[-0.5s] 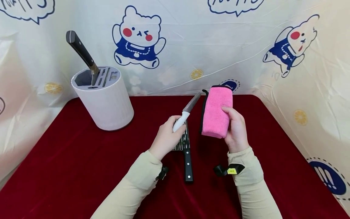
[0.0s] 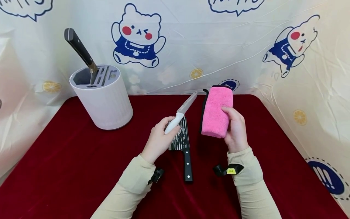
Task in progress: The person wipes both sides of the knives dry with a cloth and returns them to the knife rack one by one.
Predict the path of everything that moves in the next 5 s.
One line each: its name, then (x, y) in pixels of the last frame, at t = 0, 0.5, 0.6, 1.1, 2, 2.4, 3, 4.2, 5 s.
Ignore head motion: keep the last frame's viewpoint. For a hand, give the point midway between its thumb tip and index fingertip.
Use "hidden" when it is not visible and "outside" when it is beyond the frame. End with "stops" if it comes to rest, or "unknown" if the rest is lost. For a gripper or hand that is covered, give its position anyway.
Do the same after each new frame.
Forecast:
white-handled paring knife: (180, 113) (181, 113) (182, 114) (184, 116) (186, 117) (185, 118) (182, 118) (177, 119) (183, 119)
pink cloth with black trim: (217, 112) (216, 111) (216, 111) (214, 111) (207, 102) (202, 105) (195, 108) (187, 113) (195, 109)
left hand: (173, 122) (174, 123) (174, 124) (177, 126) (179, 128) (178, 128) (176, 127) (173, 125) (175, 127)
right hand: (217, 104) (215, 106) (215, 106) (212, 106) (206, 106) (200, 110) (192, 113) (185, 119) (194, 113)

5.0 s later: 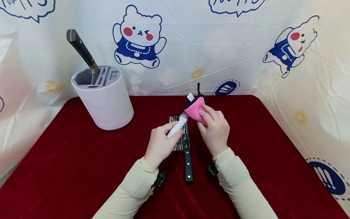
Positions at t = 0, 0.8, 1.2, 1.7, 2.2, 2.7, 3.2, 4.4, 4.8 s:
white-handled paring knife: (183, 119) (180, 116) (178, 117) (176, 118) (178, 116) (180, 117) (182, 118) stops
pink cloth with black trim: (195, 109) (194, 101) (188, 105) (184, 109) (186, 108) (194, 104) (199, 102) (201, 113) (201, 113)
right hand: (194, 113) (192, 106) (186, 110) (182, 114) (184, 112) (192, 109) (198, 107) (199, 105) (200, 104)

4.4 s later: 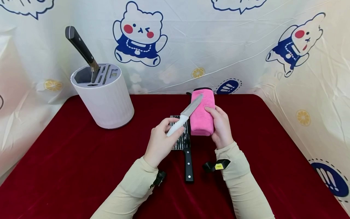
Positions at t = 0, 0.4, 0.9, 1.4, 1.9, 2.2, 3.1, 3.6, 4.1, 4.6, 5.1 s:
pink cloth with black trim: (202, 113) (202, 113) (199, 115) (196, 120) (191, 126) (190, 127) (195, 121) (201, 115) (204, 113) stops
right hand: (201, 104) (201, 104) (198, 107) (193, 111) (186, 116) (185, 117) (192, 111) (200, 108) (203, 106) (204, 104) (203, 103)

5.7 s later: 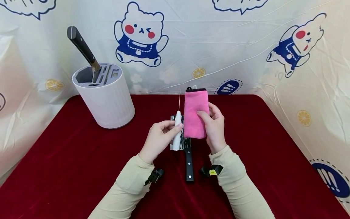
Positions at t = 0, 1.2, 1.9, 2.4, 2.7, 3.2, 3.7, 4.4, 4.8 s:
white-handled paring knife: (178, 116) (175, 114) (172, 111) (172, 110) (174, 110) (178, 113) (175, 112) (168, 109) (168, 109)
pink cloth with black trim: (196, 114) (187, 120) (186, 128) (187, 133) (188, 130) (190, 126) (191, 124) stops
left hand: (176, 126) (174, 122) (171, 119) (171, 118) (173, 120) (175, 124) (173, 121) (160, 114) (160, 113)
right hand: (196, 106) (182, 115) (180, 120) (182, 124) (183, 122) (186, 118) (188, 116) stops

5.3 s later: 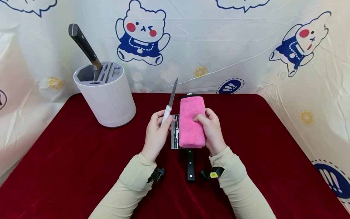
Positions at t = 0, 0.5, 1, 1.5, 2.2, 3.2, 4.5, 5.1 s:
white-handled paring knife: (168, 108) (170, 108) (172, 110) (175, 111) (177, 111) (173, 109) (172, 107) (176, 109)
pink cloth with black trim: (192, 122) (191, 121) (187, 121) (186, 121) (187, 122) (185, 128) (186, 131) (187, 125)
left hand: (164, 113) (164, 113) (166, 115) (171, 117) (174, 120) (171, 116) (169, 116) (173, 119)
right hand: (190, 114) (189, 114) (184, 114) (180, 115) (181, 115) (180, 121) (179, 123) (182, 118)

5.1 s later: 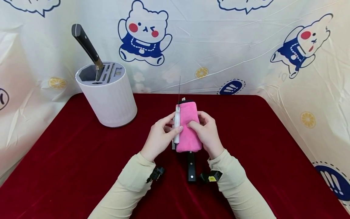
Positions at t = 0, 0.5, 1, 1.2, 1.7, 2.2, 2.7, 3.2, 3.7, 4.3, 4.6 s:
white-handled paring knife: (178, 109) (179, 112) (179, 111) (179, 111) (177, 111) (175, 110) (172, 105) (170, 103) (168, 92) (142, 66) (120, 56)
pink cloth with black trim: (189, 126) (189, 124) (189, 124) (189, 124) (189, 129) (189, 132) (189, 130) (189, 127) (193, 126) (197, 126) (197, 125)
left hand: (174, 119) (176, 120) (175, 120) (175, 120) (174, 120) (172, 119) (168, 114) (161, 112) (155, 97) (123, 66) (97, 51)
right hand: (183, 118) (184, 116) (184, 117) (184, 117) (183, 122) (182, 124) (182, 122) (185, 119) (189, 117) (192, 117) (193, 117)

